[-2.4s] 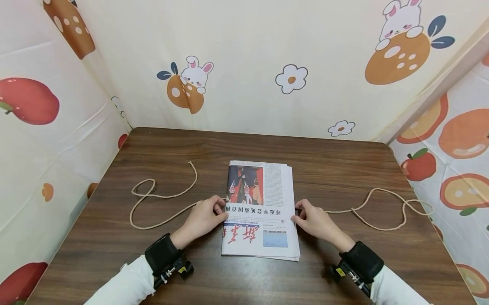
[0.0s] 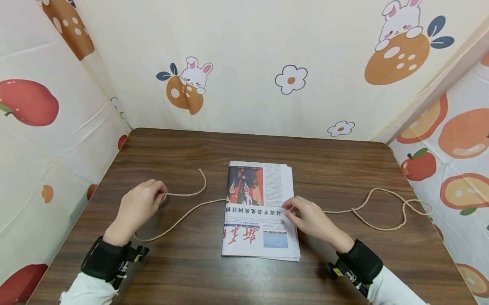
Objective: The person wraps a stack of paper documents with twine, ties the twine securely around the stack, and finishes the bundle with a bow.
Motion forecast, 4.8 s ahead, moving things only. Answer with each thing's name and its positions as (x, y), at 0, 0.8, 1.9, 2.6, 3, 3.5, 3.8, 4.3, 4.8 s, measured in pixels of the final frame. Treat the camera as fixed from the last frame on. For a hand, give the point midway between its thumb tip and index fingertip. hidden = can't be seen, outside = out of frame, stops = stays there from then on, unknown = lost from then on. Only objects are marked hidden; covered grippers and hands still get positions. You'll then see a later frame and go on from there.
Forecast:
long beige twine: (206, 202) (210, 205) (265, 190) (265, 202) stops
left hand: (161, 195) (209, 184) (251, 192) (227, 199) (225, 201) (225, 204) (226, 205) stops
right hand: (285, 213) (266, 202) (275, 192) (319, 182) (336, 179) (339, 184) (335, 189) (347, 201) (370, 222)

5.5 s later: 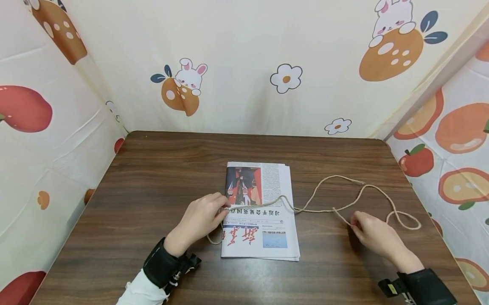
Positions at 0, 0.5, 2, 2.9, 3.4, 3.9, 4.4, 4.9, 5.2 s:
long beige twine: (264, 205) (263, 205) (265, 205) (264, 203) (263, 204) (262, 204) (247, 197) (252, 201) (255, 204)
left hand: (228, 211) (245, 216) (257, 216) (196, 186) (181, 190) (170, 197) (160, 203) (169, 200) (198, 199)
right hand: (356, 228) (332, 227) (296, 235) (323, 218) (311, 186) (279, 174) (250, 183) (254, 186) (263, 184)

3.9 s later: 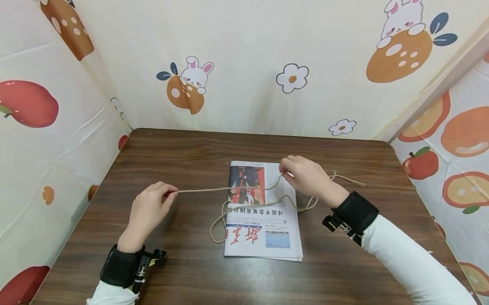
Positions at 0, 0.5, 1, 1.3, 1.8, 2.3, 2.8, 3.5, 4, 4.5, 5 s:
long beige twine: (266, 204) (251, 197) (255, 201) (258, 204) (264, 204) (264, 206) (264, 207) (265, 189) (265, 182) (263, 187) (265, 187)
left hand: (175, 195) (164, 201) (173, 198) (202, 197) (240, 204) (245, 208) (246, 206) (244, 190) (238, 180) (243, 182) (256, 195)
right hand: (284, 174) (254, 182) (258, 185) (267, 184) (286, 191) (288, 200) (289, 200) (290, 188) (282, 181) (277, 182) (283, 178)

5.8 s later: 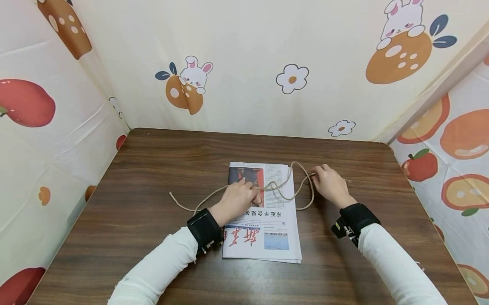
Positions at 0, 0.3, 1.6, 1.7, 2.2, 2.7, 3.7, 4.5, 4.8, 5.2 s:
left hand: (254, 199) (256, 197) (201, 202) (196, 202) (168, 203) (146, 205) (183, 215) (166, 221) (149, 223) (161, 216)
right hand: (315, 174) (318, 177) (336, 188) (338, 188) (349, 191) (357, 193) (315, 198) (313, 201) stops

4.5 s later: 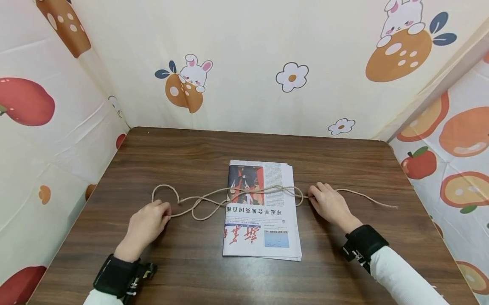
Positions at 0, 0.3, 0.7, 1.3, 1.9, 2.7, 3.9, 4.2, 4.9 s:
left hand: (167, 219) (150, 222) (162, 215) (224, 204) (208, 204) (187, 209) (226, 200) (226, 199) (216, 202)
right hand: (313, 199) (313, 199) (311, 199) (306, 200) (314, 195) (328, 191) (302, 202) (307, 201) (328, 195)

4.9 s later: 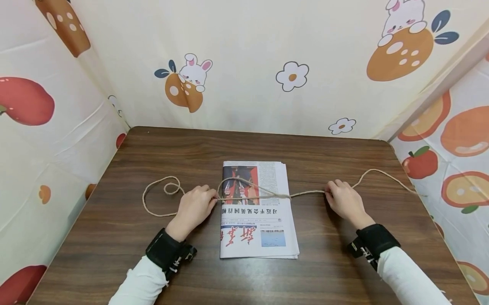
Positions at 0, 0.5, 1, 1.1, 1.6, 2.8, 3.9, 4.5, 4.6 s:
folded newspaper stack: (258, 208) (258, 209) (259, 208) (259, 208) (257, 209) (261, 208) (267, 209) stops
long beige twine: (260, 197) (259, 197) (261, 196) (261, 197) (259, 196) (263, 195) (270, 198) stops
left hand: (216, 201) (222, 202) (225, 199) (224, 199) (218, 200) (228, 198) (234, 199) (233, 205) (233, 205)
right hand: (329, 195) (302, 196) (298, 200) (302, 201) (316, 196) (299, 202) (301, 181) (286, 171) (285, 172)

